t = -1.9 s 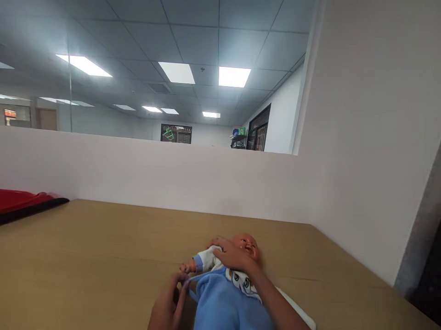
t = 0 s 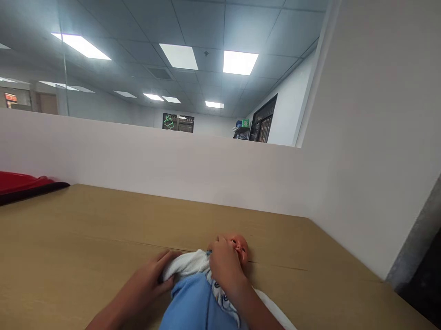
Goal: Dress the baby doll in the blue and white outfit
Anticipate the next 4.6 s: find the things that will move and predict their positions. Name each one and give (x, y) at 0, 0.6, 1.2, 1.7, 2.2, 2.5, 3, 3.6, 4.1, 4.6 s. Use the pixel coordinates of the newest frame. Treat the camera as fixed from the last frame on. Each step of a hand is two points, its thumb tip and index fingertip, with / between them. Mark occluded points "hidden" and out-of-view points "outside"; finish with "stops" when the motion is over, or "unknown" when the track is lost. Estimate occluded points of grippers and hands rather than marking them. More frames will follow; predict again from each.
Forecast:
left hand: (173, 278)/(187, 258) (179, 281)/(188, 261) (177, 272)/(186, 255) (172, 271)/(179, 259) (174, 305)/(178, 296) (181, 278)/(182, 279) (180, 266)/(181, 268) (246, 315)/(252, 315) (243, 307)/(251, 310) (253, 297)/(249, 284)
right hand: (219, 262)/(209, 258) (199, 249)/(197, 251) (219, 244)/(214, 247) (198, 256)/(194, 260) (189, 271)/(191, 270) (188, 276)/(188, 269) (232, 269)/(229, 264) (298, 315)/(289, 291) (244, 327)/(232, 296) unknown

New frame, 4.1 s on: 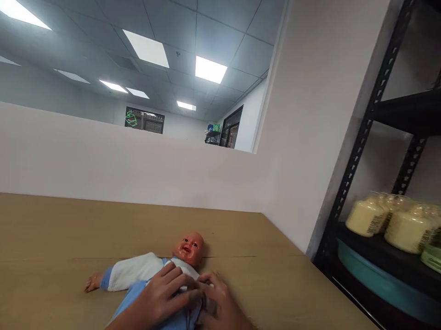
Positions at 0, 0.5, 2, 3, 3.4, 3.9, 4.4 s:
baby doll in blue and white outfit: (165, 290) (170, 289) (171, 293) (175, 296) (170, 297) stops
left hand: (193, 296)/(201, 298) (203, 285)/(202, 275) (205, 274)/(204, 278) (204, 271)/(205, 272) (195, 262)/(196, 265) (188, 260)/(188, 261) (184, 254)/(184, 252)

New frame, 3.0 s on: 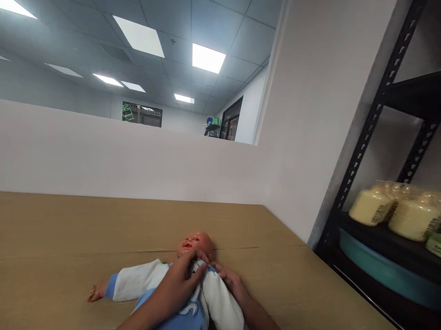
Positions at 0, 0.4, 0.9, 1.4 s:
left hand: (207, 264)/(208, 265) (198, 256)/(199, 258) (190, 253)/(191, 254) (187, 248)/(186, 246)

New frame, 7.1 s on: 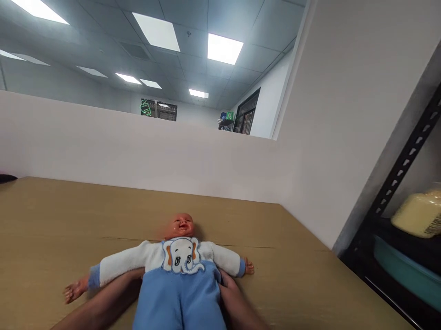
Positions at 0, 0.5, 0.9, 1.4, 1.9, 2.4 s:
right hand: (207, 279)/(202, 269) (222, 270)/(220, 269) (231, 269)/(230, 251) (213, 275)/(212, 270) (223, 267)/(224, 252) (229, 263)/(228, 243)

